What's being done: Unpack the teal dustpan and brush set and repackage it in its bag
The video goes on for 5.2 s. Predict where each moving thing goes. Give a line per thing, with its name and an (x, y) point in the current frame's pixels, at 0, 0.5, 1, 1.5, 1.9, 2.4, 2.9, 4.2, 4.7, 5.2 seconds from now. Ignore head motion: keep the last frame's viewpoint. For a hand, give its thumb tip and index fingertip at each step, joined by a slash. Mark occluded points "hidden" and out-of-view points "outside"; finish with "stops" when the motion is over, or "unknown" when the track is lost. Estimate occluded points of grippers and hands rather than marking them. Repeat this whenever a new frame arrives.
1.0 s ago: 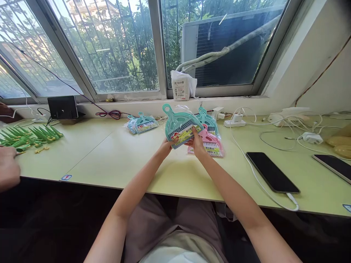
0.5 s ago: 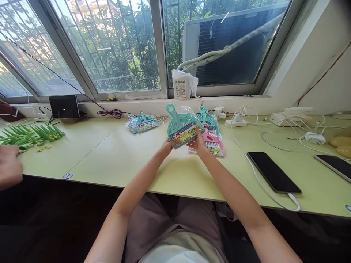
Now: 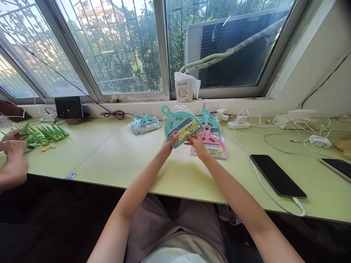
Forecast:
teal dustpan and brush set in clear bag: (181, 127) (186, 126) (183, 128) (183, 128) (173, 126) (174, 134) (177, 134) stops
left hand: (179, 137)/(178, 132) (188, 143)/(190, 139) (181, 139)/(179, 134) (181, 140)/(178, 135) (167, 136)/(167, 132) (168, 142)/(170, 137) (171, 144)/(173, 140) stops
right hand: (186, 134)/(188, 133) (191, 134)/(193, 132) (188, 136)/(191, 134) (189, 137)/(190, 136) (199, 131)/(194, 124) (186, 136)/(185, 138) (189, 137)/(186, 139) (190, 136)/(188, 140) (189, 137)/(187, 139) (190, 135)/(189, 137)

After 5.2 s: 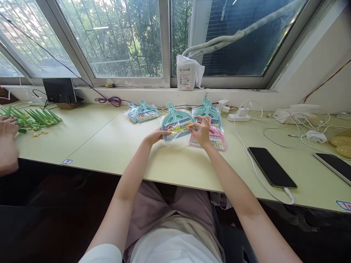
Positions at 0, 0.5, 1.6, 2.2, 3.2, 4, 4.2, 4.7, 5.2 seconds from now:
teal dustpan and brush set in clear bag: (178, 123) (178, 122) (185, 116) (182, 116) stops
left hand: (172, 133)/(172, 128) (172, 133)/(172, 128) (182, 134)/(185, 130) (175, 125)/(174, 121) (165, 123)/(167, 122) (167, 123)/(169, 122) (174, 123)/(169, 120) (178, 127)/(167, 122) (175, 125)/(169, 122)

